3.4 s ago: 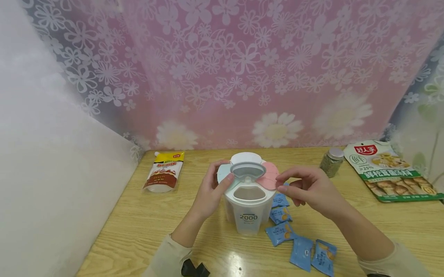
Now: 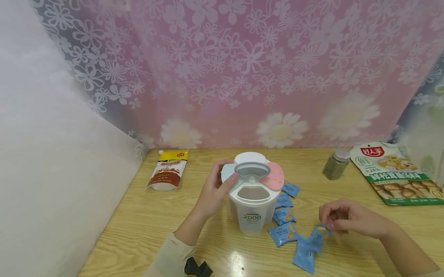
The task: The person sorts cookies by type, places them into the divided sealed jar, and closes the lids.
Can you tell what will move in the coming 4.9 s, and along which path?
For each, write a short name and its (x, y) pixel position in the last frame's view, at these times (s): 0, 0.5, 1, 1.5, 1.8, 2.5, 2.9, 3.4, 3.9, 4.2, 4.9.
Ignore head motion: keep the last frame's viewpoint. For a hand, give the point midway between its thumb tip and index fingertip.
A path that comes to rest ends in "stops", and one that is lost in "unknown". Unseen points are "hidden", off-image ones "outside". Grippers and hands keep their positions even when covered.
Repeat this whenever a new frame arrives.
blue cookie packet: (317, 239) (310, 214) (300, 193) (270, 183) (257, 188) hidden hidden hidden hidden hidden hidden
right hand: (332, 222) (329, 202) (322, 186) (293, 176) (278, 182) (288, 197) (303, 222) (312, 241) (309, 246) (307, 251) (309, 252)

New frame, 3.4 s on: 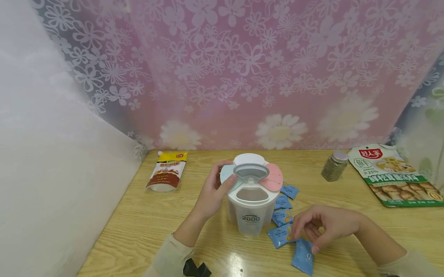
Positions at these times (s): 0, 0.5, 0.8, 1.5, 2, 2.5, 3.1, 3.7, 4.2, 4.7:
blue cookie packet: (303, 256) (303, 257) (304, 257) (305, 256) (309, 251) (301, 231) (288, 192) (256, 184) hidden hidden
right hand: (311, 243) (308, 247) (306, 252) (308, 254) (310, 239) (309, 220) (306, 188) (276, 183) (276, 192) (295, 204)

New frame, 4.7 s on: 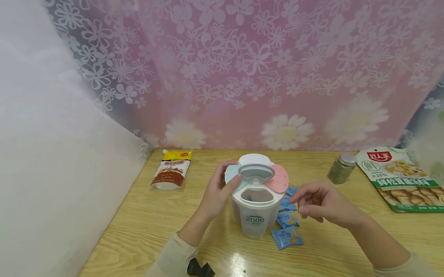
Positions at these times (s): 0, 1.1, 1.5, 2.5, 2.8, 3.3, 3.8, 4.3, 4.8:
blue cookie packet: (287, 237) (285, 237) (287, 237) (295, 228) (296, 221) (300, 210) (283, 188) (265, 192) hidden
right hand: (301, 206) (294, 234) (295, 234) (301, 227) (305, 218) (305, 208) (290, 188) (276, 191) (293, 197)

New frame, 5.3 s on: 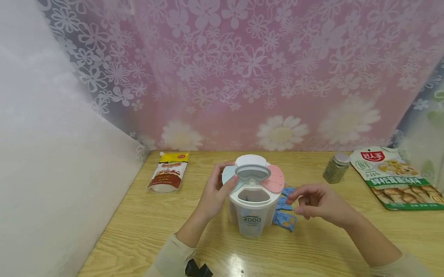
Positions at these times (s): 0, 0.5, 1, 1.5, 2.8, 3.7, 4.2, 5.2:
blue cookie packet: (284, 221) (284, 221) (285, 221) (287, 219) (280, 219) (281, 216) (286, 206) (294, 194)
right hand: (298, 205) (297, 216) (293, 219) (292, 217) (287, 218) (282, 214) (290, 211) (297, 193)

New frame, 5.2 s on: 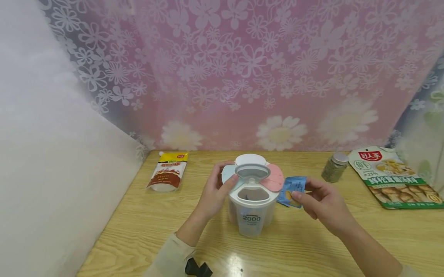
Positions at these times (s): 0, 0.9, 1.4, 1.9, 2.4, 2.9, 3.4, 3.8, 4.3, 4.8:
blue cookie packet: (294, 192) (254, 197) hidden hidden hidden hidden hidden hidden hidden hidden
right hand: (296, 192) (268, 192) (284, 189) (293, 192) (290, 193) (285, 195) (284, 194) (284, 196) (283, 197) (287, 195)

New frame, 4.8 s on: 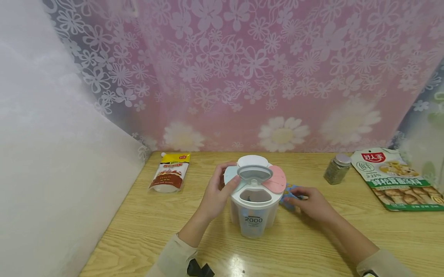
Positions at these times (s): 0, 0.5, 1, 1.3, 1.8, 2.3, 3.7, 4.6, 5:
blue cookie packet: (289, 199) (290, 197) (296, 196) (301, 193) (294, 187) (264, 183) (255, 198) stops
right hand: (289, 197) (295, 197) (303, 197) (308, 193) (300, 186) (273, 188) (291, 188) (298, 188) (296, 187)

